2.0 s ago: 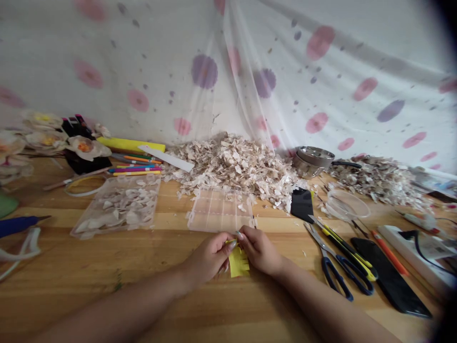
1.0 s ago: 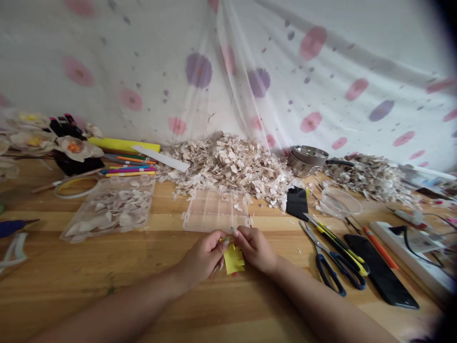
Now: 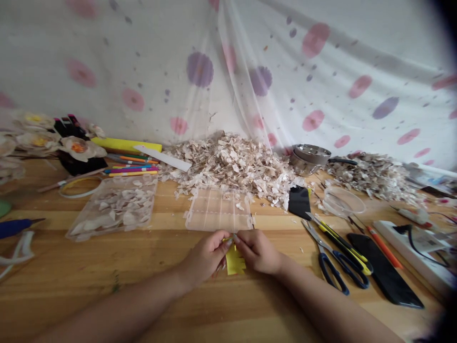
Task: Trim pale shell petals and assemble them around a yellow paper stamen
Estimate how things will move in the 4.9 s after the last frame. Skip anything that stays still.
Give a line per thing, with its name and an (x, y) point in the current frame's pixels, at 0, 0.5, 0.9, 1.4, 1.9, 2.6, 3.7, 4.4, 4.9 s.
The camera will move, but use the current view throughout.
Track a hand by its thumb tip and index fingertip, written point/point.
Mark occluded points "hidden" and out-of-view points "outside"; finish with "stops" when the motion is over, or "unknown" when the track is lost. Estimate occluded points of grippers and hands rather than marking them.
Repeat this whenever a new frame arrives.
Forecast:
fringed yellow paper strip: (235, 260) (236, 264) (236, 262) (236, 260) (236, 259) (234, 250) (230, 246) (231, 249) (232, 250)
right hand: (233, 240)/(245, 253) (239, 237)/(230, 232) (237, 235)/(238, 241) (238, 229)/(241, 246) (235, 236)/(236, 242) (234, 238)/(232, 238) (235, 242)/(235, 235) stops

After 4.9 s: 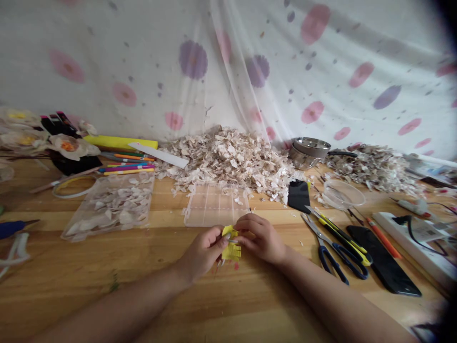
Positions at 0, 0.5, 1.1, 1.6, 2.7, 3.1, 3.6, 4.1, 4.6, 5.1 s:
fringed yellow paper strip: (231, 246) (231, 245) (231, 245) (232, 243) (234, 250) (235, 248) (238, 252) (235, 246) stops
right hand: (234, 240)/(233, 231) (233, 240)/(231, 232) (235, 236)/(233, 231) (236, 234)/(235, 232) (236, 239)/(234, 238) (237, 232)/(237, 237) (238, 233)/(241, 241) (242, 228)/(239, 234) (238, 238)/(237, 236) (235, 241)/(235, 237)

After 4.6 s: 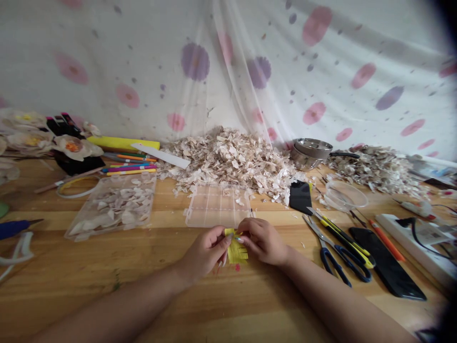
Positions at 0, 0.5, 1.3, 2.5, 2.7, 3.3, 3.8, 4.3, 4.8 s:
left hand: (235, 236)/(230, 246) (235, 235)/(229, 245) (236, 239)/(230, 247) (233, 237)/(227, 247) (234, 237)/(230, 245) (232, 231)/(231, 237) (231, 231)/(229, 238) (232, 233)/(230, 240) (233, 236)/(233, 241)
right hand: (240, 239)/(238, 237) (236, 241)/(236, 238) (236, 237)/(238, 241) (235, 231)/(236, 236) (235, 234)/(236, 235) (237, 231)/(240, 226) (240, 232)/(234, 226) (238, 236)/(234, 232) (237, 242)/(234, 238)

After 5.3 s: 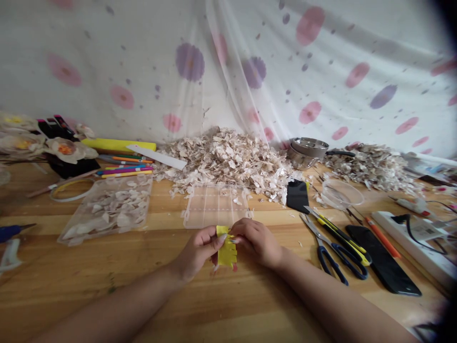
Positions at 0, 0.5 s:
right hand: (235, 241)/(231, 238) (236, 233)/(239, 244)

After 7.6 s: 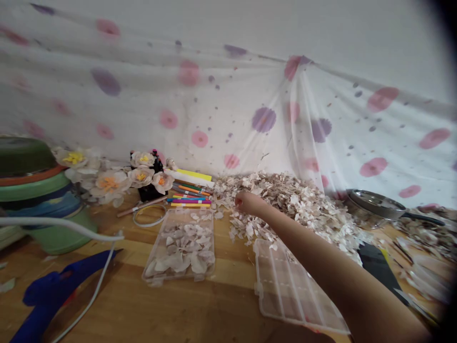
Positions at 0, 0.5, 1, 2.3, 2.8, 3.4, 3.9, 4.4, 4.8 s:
right hand: (235, 207)/(235, 204) (245, 225)/(242, 224) (251, 214)/(249, 215) (328, 306)/(321, 313) (328, 309)/(321, 313) (320, 307)/(315, 312) (320, 314)/(317, 328) (320, 311)/(314, 310) (321, 312)/(318, 316)

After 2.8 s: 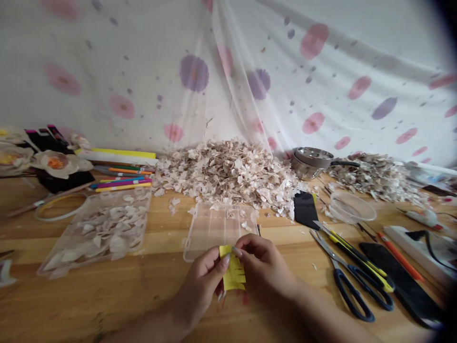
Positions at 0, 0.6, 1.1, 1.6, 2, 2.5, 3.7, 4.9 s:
left hand: (235, 254)/(237, 261) (235, 255)/(237, 260) (236, 258)/(237, 266) (233, 255)/(236, 262) (234, 256)/(236, 262) (233, 256)/(235, 265) (238, 264)/(236, 276) (237, 261)/(235, 272)
right hand: (235, 250)/(236, 255) (234, 250)/(233, 255) (233, 256)/(233, 267) (233, 253)/(231, 254) (235, 254)/(232, 258) (234, 254)/(232, 258) (237, 248)/(245, 266) (238, 256)/(248, 271)

